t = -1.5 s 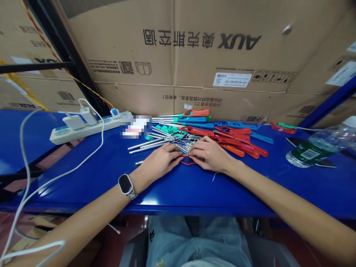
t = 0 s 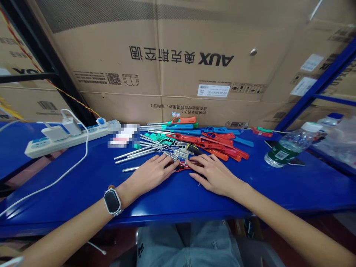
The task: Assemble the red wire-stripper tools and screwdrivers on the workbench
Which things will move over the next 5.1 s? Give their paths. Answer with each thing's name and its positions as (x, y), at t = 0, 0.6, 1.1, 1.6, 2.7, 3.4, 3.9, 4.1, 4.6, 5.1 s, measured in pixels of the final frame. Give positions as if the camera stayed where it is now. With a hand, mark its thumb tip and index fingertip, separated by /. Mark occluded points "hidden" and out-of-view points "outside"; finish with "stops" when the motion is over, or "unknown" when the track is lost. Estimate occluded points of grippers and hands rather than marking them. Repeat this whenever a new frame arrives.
red lighter body with metal tube: (182, 166) (184, 166) (181, 163) (168, 164) (181, 164) stops
left hand: (175, 170)/(178, 163) (178, 173)/(179, 164) (165, 166)/(169, 159) (163, 163)/(167, 164) (163, 157)/(168, 152) (165, 137)/(167, 137) (157, 139)/(160, 139) (158, 142)/(160, 143) (158, 141)/(160, 143) (157, 139)/(158, 141)
right hand: (191, 175)/(185, 163) (191, 172)/(185, 162) (195, 170)/(189, 161) (168, 169)/(167, 165) (179, 148)/(175, 147) (182, 138)/(180, 134) (184, 140)/(182, 135) (172, 141)/(172, 140) (166, 141)/(164, 143) (165, 141)/(164, 142)

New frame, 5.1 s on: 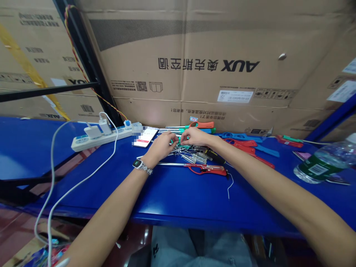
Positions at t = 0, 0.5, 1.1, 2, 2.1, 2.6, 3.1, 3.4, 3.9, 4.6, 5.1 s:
green plastic trigger: hidden hidden hidden hidden hidden (187, 140) (198, 154) (201, 157) (198, 166) stops
left hand: (177, 142)/(177, 143) (177, 142)/(177, 144) (178, 146)/(178, 149) (177, 146)/(179, 140) (179, 146)/(179, 140) (185, 143)/(182, 145) (201, 151)/(192, 160) (199, 157)/(200, 155) (196, 164)/(198, 166) (193, 166)/(197, 168) (196, 166)/(199, 168)
right hand: (183, 144)/(182, 145) (181, 141)/(181, 142) (184, 144)/(183, 145) (180, 144)/(181, 144) (180, 143)/(183, 144) (191, 137)/(190, 137) (201, 156)/(201, 157) (202, 156)/(203, 160) (207, 166)/(206, 162) (206, 167)/(207, 164) (206, 167)/(207, 166)

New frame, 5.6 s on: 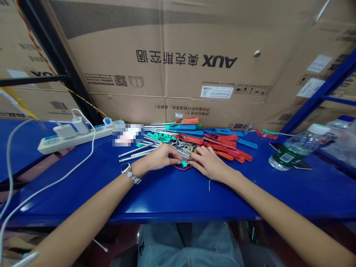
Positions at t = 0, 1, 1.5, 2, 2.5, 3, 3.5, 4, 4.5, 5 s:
red handle cover shell: (191, 139) (191, 139) (191, 139) (191, 139) (191, 137) (196, 145) (191, 160) stops
left hand: (181, 163)/(183, 163) (178, 165)/(178, 171) (178, 166)/(177, 170) (174, 160)/(178, 158) (175, 142)/(178, 143) (186, 155)/(190, 140) (183, 169)/(183, 158) (180, 172)/(181, 160) (185, 170)/(180, 161) (190, 169)/(183, 162)
right hand: (190, 162)/(192, 163) (184, 164)/(184, 164) (184, 162)/(185, 164) (190, 151)/(186, 147) (190, 139)/(187, 136) (198, 146)/(189, 141) (193, 165)/(189, 158) (192, 167)/(187, 158) (195, 166)/(192, 159) (196, 166)/(194, 161)

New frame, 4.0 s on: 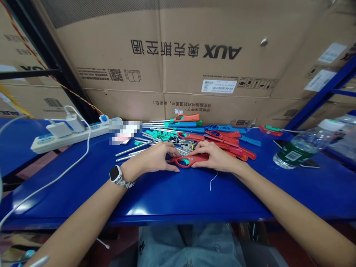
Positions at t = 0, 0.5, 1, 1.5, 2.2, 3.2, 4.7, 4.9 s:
red lighter body with metal tube: (186, 163) (187, 163) (188, 162) (188, 163) (185, 164) (183, 139) (155, 139) (162, 142)
green plastic trigger: (186, 162) (187, 162) (186, 161) (186, 163) (184, 164) (185, 144) hidden hidden
red handle cover shell: (190, 159) (191, 160) (192, 160) (193, 161) (190, 163) (189, 146) (150, 140) hidden
left hand: (179, 171)/(180, 159) (185, 170)/(180, 160) (190, 168)/(183, 161) (189, 170)/(184, 162) (187, 171)/(183, 160) (171, 130)/(166, 133) (159, 140)/(155, 147) (164, 144)/(161, 149)
right hand: (192, 166)/(187, 157) (195, 165)/(192, 157) (196, 165)/(194, 159) (196, 167)/(196, 162) (193, 171)/(197, 164) (184, 144)/(187, 156) (168, 128)/(170, 127) (189, 127)/(190, 128)

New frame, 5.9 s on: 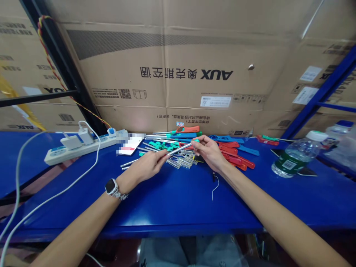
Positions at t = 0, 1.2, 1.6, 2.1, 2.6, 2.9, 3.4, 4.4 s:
red lighter body with metal tube: (168, 154) (170, 158) (168, 160) (172, 156) (178, 145) (174, 150) (169, 174) (169, 174)
green plastic trigger: hidden hidden hidden hidden (177, 150) (175, 160) (172, 173) (172, 173)
red handle cover shell: hidden hidden hidden hidden (184, 151) (180, 154) (176, 174) (175, 173)
small green collar: (197, 141) hidden (171, 159) (175, 154) (171, 132) (164, 142) (155, 176) (156, 177)
left hand: (168, 157)/(165, 163) (169, 163)/(174, 151) (169, 164)/(174, 152) (177, 160)/(181, 150) (173, 125)/(181, 138) (169, 144)/(167, 162) (172, 147)/(160, 162) (175, 152)/(174, 149)
right hand: (191, 142)/(194, 142) (167, 158)/(175, 162) (172, 160)/(175, 157) (175, 156)/(178, 151) (174, 159)/(176, 161) (184, 157)/(184, 169) (177, 175)/(178, 169) (172, 136)/(172, 127)

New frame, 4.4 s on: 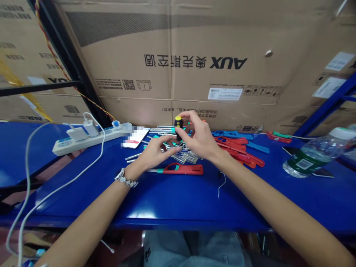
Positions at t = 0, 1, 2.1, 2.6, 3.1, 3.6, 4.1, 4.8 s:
black and yellow screwdriver: (179, 130) (201, 135) (208, 140) (203, 142) (206, 141) (207, 139) (209, 138) (204, 139)
left hand: (181, 147)/(180, 144) (179, 160)/(178, 158) (183, 157)/(185, 150) (181, 159)/(186, 151) (181, 158)/(187, 150) (181, 160)/(187, 155) (193, 175)/(189, 162) (191, 169)/(187, 165)
right hand: (178, 129)/(178, 120) (194, 133)/(197, 137) (203, 135)/(204, 140) (196, 141)/(195, 146) (198, 139)/(198, 145) (198, 139)/(198, 144) (201, 138)/(203, 141) (195, 143)/(197, 144)

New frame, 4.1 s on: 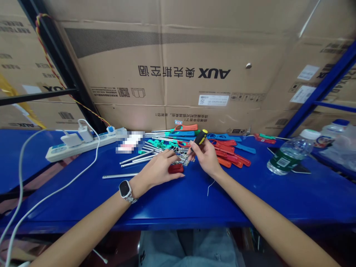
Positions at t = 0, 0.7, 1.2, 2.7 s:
red lighter body with metal tube: (170, 170) (170, 169) (157, 172) (157, 172)
red handle cover shell: (175, 168) (175, 168) (165, 170) (165, 170)
black and yellow screwdriver: (197, 141) (193, 142) (186, 143) (186, 142)
left hand: (185, 176)/(181, 164) (183, 171)/(180, 168) (178, 141)/(177, 139) (192, 131)/(189, 135)
right hand: (190, 141)/(193, 144) (185, 146)/(188, 147) (175, 148)/(178, 145) (172, 150)/(181, 150)

